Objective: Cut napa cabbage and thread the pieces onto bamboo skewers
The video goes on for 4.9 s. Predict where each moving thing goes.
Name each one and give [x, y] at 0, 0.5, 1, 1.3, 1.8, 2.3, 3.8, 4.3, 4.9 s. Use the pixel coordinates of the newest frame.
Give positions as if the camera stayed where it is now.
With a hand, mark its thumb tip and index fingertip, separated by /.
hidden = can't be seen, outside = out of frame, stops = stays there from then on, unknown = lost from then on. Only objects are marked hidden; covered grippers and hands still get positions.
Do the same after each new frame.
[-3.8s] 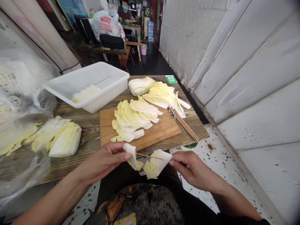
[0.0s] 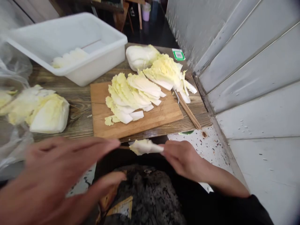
bamboo skewer: [162, 149] [181, 129] [184, 130] [174, 137] [161, 141] [161, 141] [143, 182] [140, 180] hidden
broad cabbage leaf piece: [148, 148] [165, 123] [168, 123] [160, 135] [151, 142] [151, 143] [161, 170] [157, 171] [153, 158]
tapered cabbage leaf piece: [138, 147] [162, 116] [164, 116] [153, 129] [143, 137] [144, 138] [151, 173] [147, 174] [144, 162]
pale cabbage leaf piece: [119, 112] [119, 112] [121, 111] [110, 117] [118, 137] [120, 138] [133, 168] [134, 169] [134, 158]
right hand: [164, 153]/[161, 160] [181, 127]/[177, 129] [181, 128]/[180, 134] [175, 139]/[174, 147] [164, 142]/[168, 153] [165, 144]/[168, 155] [182, 193]/[162, 173] [178, 185]/[163, 175] [172, 175]/[160, 163]

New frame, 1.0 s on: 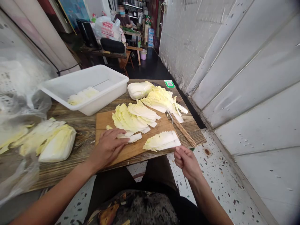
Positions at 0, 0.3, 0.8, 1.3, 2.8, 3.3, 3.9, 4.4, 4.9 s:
bamboo skewer: [178, 149] [168, 156] [156, 160] [156, 161] [140, 205] [137, 205] hidden hidden [186, 157]
broad cabbage leaf piece: [163, 142] [156, 154] [147, 162] [147, 164] [158, 191] [154, 193] [150, 179] [149, 181] [169, 157]
tapered cabbage leaf piece: [160, 137] [149, 150] [141, 158] [141, 159] [148, 195] [144, 198] [141, 184] [139, 189] [165, 149]
pale cabbage leaf piece: [121, 135] [113, 142] [119, 159] [121, 160] [131, 190] [132, 191] [132, 179] [131, 181] [161, 144]
left hand: [125, 141]/[129, 140] [113, 133]/[115, 131] [123, 149]/[123, 144] [127, 153]/[127, 152] outside/[133, 210] outside/[133, 211] [120, 206]/[133, 196] outside/[135, 210] [125, 153]/[128, 147]
right hand: [176, 147]/[175, 153] [169, 157]/[169, 166] [159, 161]/[163, 173] [160, 164]/[163, 175] [179, 215]/[158, 194] [175, 208]/[160, 198] [168, 196]/[157, 184] [166, 207]/[155, 191] [184, 159]/[184, 168]

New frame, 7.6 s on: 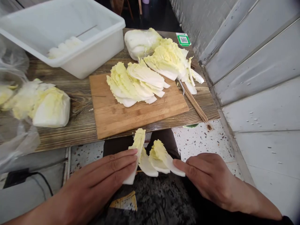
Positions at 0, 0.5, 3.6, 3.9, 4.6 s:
broad cabbage leaf piece: [168, 159] [170, 162] [163, 167] [162, 165] [155, 132]
tapered cabbage leaf piece: [157, 162] [159, 165] [152, 173] [152, 169] [149, 123]
pale cabbage leaf piece: [147, 164] [148, 167] [142, 172] [142, 168] [143, 115]
narrow cabbage strip: [135, 156] [134, 158] hidden hidden [138, 108]
right hand: [189, 174]/[173, 162] [192, 177]/[177, 164] [186, 194]/[170, 175] [184, 186]/[167, 171] [176, 127]/[177, 133]

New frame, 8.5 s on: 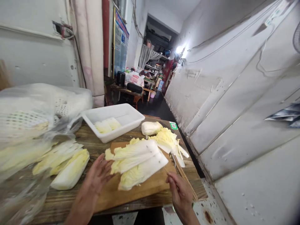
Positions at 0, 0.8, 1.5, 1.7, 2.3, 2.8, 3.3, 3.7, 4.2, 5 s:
bamboo skewer: [166, 172] [150, 165] [146, 195] [146, 197] [143, 207] [139, 218] outside [135, 222] [142, 219] [143, 217]
broad cabbage leaf piece: [144, 171] [132, 162] [134, 197] [136, 195] [131, 207] [127, 219] outside [123, 221] [131, 216] [131, 213]
tapered cabbage leaf piece: [138, 161] [127, 156] hidden hidden hidden hidden hidden hidden [123, 217] [125, 213]
pale cabbage leaf piece: [134, 153] [123, 152] hidden hidden hidden hidden hidden hidden [114, 213] [114, 213]
narrow cabbage strip: [129, 149] [117, 148] [111, 191] hidden hidden hidden hidden hidden hidden [104, 216]
left hand: [97, 174]/[103, 155] [109, 157]/[105, 143] [119, 200]/[126, 187] [120, 206]/[129, 182] [126, 210]/[120, 221] outside outside [117, 224]/outside [112, 223]/outside [107, 220]/[108, 215]
right hand: [171, 181]/[166, 175] [157, 170]/[151, 169] [148, 195]/[142, 198] [150, 199]/[145, 201] [148, 204]/[147, 214] [147, 219]/outside outside [143, 223]/outside [150, 218]/[143, 224] [149, 215]/[145, 224]

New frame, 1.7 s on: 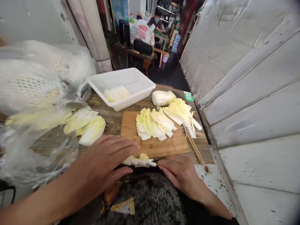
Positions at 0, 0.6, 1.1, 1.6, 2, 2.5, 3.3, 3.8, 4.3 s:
bamboo skewer: [157, 164] [154, 172] [151, 179] [147, 182] [147, 181] [153, 181] [154, 179] [154, 180] [155, 173]
broad cabbage leaf piece: [147, 161] [144, 168] [141, 174] [138, 176] [138, 175] [144, 173] [144, 172] [144, 173] [146, 170]
left hand: [132, 170]/[140, 151] [139, 172]/[135, 177] [133, 182]/[131, 191] [127, 183]/[126, 198] [132, 182]/[128, 189] [128, 180]/[123, 187] [123, 178]/[123, 174] [121, 181]/[118, 187] unknown
right hand: [161, 167]/[155, 167] [159, 172]/[157, 176] [157, 183]/[154, 185] [153, 188]/[150, 185] [154, 185]/[150, 185] [160, 182]/[154, 183] [159, 179]/[156, 183] [160, 181]/[156, 184] [159, 173]/[157, 178]

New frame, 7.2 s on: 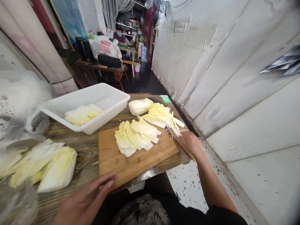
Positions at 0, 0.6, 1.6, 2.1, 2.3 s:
left hand: [110, 186]/[114, 177] [149, 129]/[147, 124] unknown
right hand: [180, 135]/[179, 134] [180, 143]/[179, 144] [175, 138]/[177, 136] [171, 127]/[172, 126] [169, 126]/[171, 124]

